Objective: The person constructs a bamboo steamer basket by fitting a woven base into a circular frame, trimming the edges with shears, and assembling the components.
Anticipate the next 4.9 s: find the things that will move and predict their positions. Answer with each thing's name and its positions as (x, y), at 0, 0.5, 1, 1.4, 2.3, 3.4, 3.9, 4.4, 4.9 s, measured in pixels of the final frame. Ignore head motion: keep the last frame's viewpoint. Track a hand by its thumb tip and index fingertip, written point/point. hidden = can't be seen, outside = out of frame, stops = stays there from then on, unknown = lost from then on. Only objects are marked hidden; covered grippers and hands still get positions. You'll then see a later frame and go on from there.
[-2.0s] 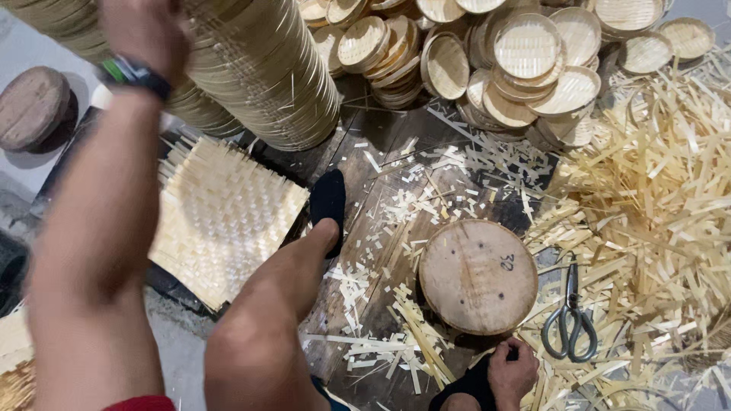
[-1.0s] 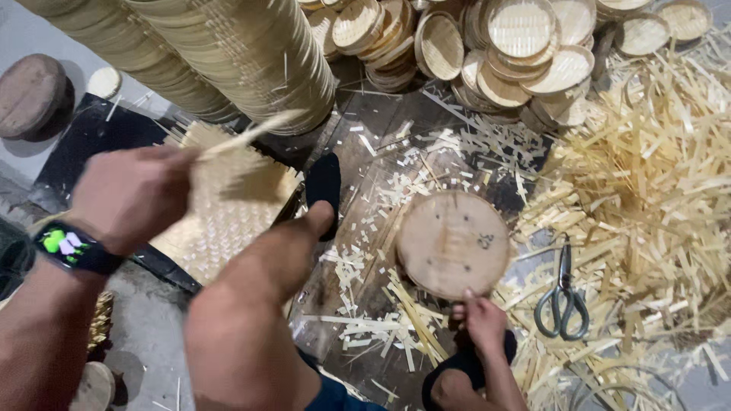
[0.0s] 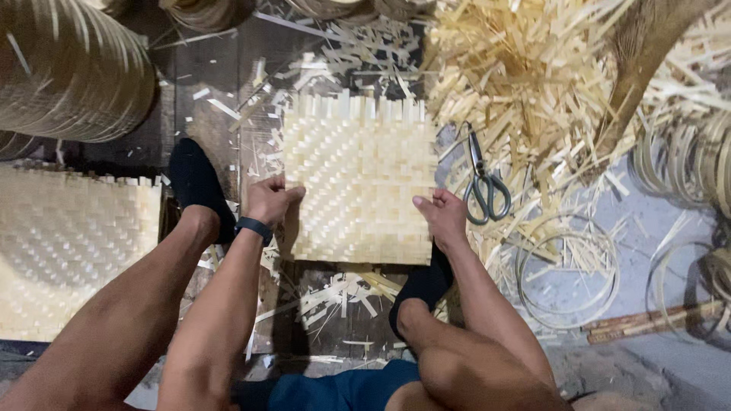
thin bamboo hoop: (568, 272) (568, 272) (568, 272) (674, 305) (381, 199) (372, 168) (356, 183) stops
left hand: (301, 190)/(296, 188) (322, 212)/(319, 174) (360, 253)/(384, 211) (378, 229)/(380, 184) (302, 120)/(309, 146) (279, 138)/(291, 159) (299, 180)/(292, 171) stops
right hand: (416, 199)/(421, 193) (417, 195)/(422, 187) (524, 272)/(539, 273) (590, 295)/(589, 291) (493, 138)/(493, 178) (483, 139)/(476, 178) (425, 175)/(427, 165) stops

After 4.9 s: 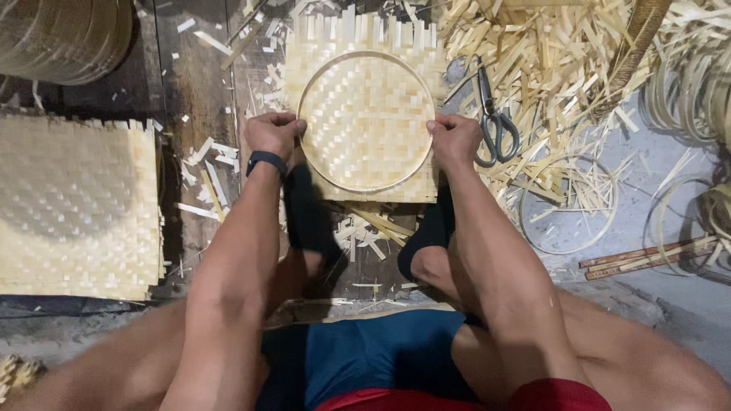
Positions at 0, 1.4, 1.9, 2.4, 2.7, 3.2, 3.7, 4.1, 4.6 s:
woven bamboo mat: (363, 111) (376, 99) (375, 102) (368, 104) (373, 113) (370, 113) (365, 114) (375, 113) (367, 119)
left hand: (302, 123)/(295, 121) (363, 50)/(360, 48) (370, 42)/(366, 42) (365, 34)/(355, 56) (368, 40)/(354, 63) (322, 35)/(317, 26) (316, 57)/(319, 86) (322, 62)/(321, 92) (294, 83)/(286, 92)
right hand: (432, 124)/(438, 118) (338, 179)/(335, 148) (385, 53)/(384, 41) (404, 45)/(404, 47) (408, 50)/(406, 86) (337, 31)/(350, 46) (329, 51)/(360, 64) (340, 181)/(339, 140) (352, 170)/(347, 145)

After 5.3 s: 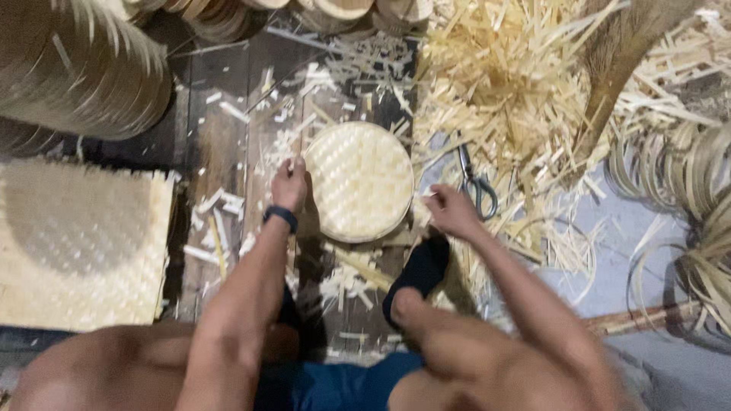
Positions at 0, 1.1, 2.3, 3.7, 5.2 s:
woven bamboo mat: (359, 180) (368, 168) (379, 172) (376, 175) (370, 177)
thin bamboo hoop: (359, 183) (363, 175) (381, 170) (382, 174) (373, 181)
round wooden mold: hidden (361, 173) (382, 168) (382, 173) (373, 182)
metal shears: (473, 180) (473, 180) (468, 194) (432, 170) (440, 181)
left hand: (300, 160)/(293, 161) (351, 194)/(328, 165) (394, 196)/(392, 156) (389, 201)/(404, 166) (397, 210)/(380, 176)
right hand: (425, 199)/(432, 188) (370, 170)/(366, 136) (467, 225)/(475, 211) (445, 181)/(456, 183) (456, 183)/(461, 180)

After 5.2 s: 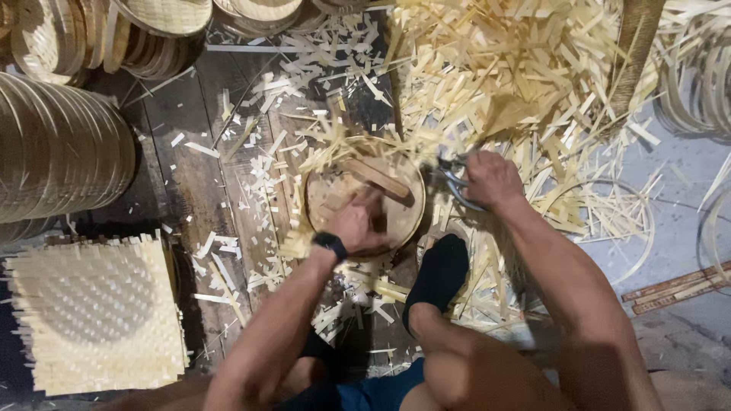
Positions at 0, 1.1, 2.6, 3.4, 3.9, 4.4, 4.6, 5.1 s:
metal shears: (448, 174) (435, 172) (414, 158) (442, 160) (432, 163) (435, 170) (436, 173) (440, 191)
left hand: (396, 227)/(373, 188) (401, 223)/(371, 168) (397, 233)/(400, 206) (385, 224)/(367, 192) (401, 188)/(342, 169) (407, 200)/(355, 167) (412, 202)/(359, 168) (413, 202)/(356, 167)
right hand: (464, 177)/(470, 170) (445, 174)/(457, 162) (432, 163)/(449, 151) (462, 166)/(471, 164) (457, 172)/(462, 166) (453, 182)/(464, 177) (452, 200)/(472, 180) (453, 212)/(476, 196)

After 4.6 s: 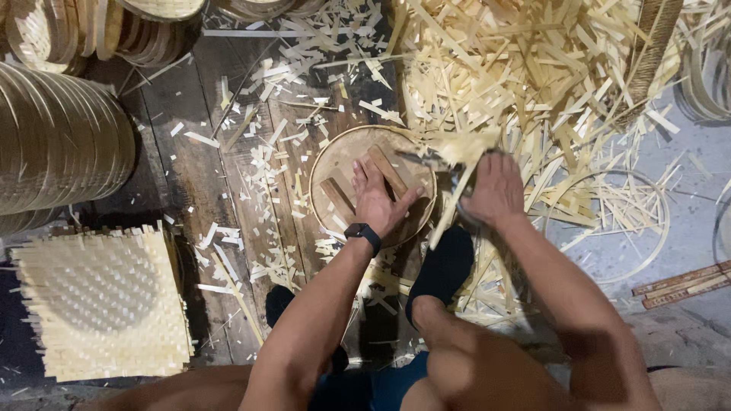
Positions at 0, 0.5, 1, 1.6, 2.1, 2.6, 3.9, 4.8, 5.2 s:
woven bamboo mat: (372, 186) (371, 186) (371, 187) (370, 187) (372, 191) (377, 190) (394, 196) (389, 200) (390, 186)
thin bamboo hoop: (372, 186) (371, 186) (371, 187) (370, 187) (372, 191) (377, 190) (394, 196) (389, 200) (390, 186)
round wooden mold: (372, 186) (371, 186) (371, 187) (370, 187) (372, 191) (376, 190) (395, 199) (388, 200) (390, 186)
metal shears: (445, 163) (450, 182) (446, 186) (441, 165) (437, 161) (455, 158) (496, 177) stops
left hand: (420, 193)/(367, 158) (422, 193)/(363, 157) (420, 190)/(364, 158) (415, 201)/(370, 159) (411, 213)/(375, 163) (413, 223)/(388, 165) (427, 144)/(414, 138) (338, 178)/(328, 177) (331, 191)/(334, 195)
right hand: (462, 191)/(483, 171) (463, 203)/(487, 187) (453, 202)/(481, 184) (454, 187)/(479, 170) (452, 169)/(469, 155) (472, 170)/(483, 164) (451, 198)/(458, 193) (444, 207)/(448, 208) (441, 212)/(440, 214)

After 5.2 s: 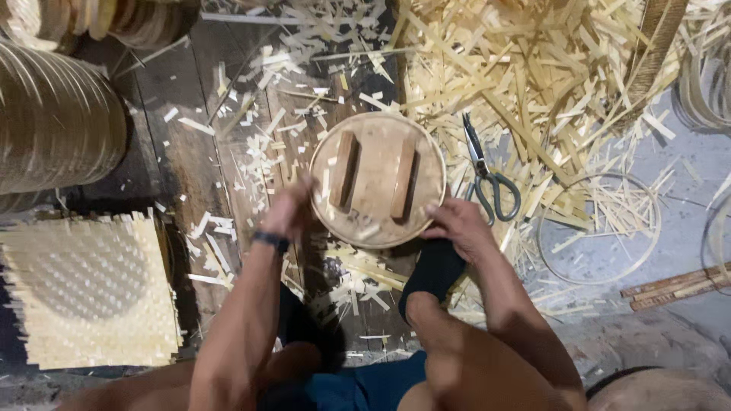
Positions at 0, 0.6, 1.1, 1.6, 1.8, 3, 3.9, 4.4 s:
woven bamboo mat: (378, 179) (370, 171) (362, 162) (398, 134) (402, 133) (288, 156) (342, 140) outside
thin bamboo hoop: (378, 179) (370, 171) (362, 162) (398, 132) (402, 130) (288, 156) (342, 140) outside
round wooden mold: (378, 179) (368, 174) (356, 166) (381, 180) (386, 177) (377, 156) (349, 190) (349, 190)
left hand: (317, 183)/(320, 187) (335, 214)/(340, 210) (324, 203)/(323, 190) (362, 174)/(357, 137) (364, 165)/(362, 134) (190, 120)/(201, 128) (375, 214)/(383, 184) (67, 111)/(76, 72)
right hand: (429, 207)/(428, 209) (419, 205)/(417, 206) (415, 187)/(423, 176) (377, 183)/(372, 170) (384, 181)/(381, 168) (392, 187)/(382, 173) (418, 226)/(421, 217) (438, 209)/(439, 206)

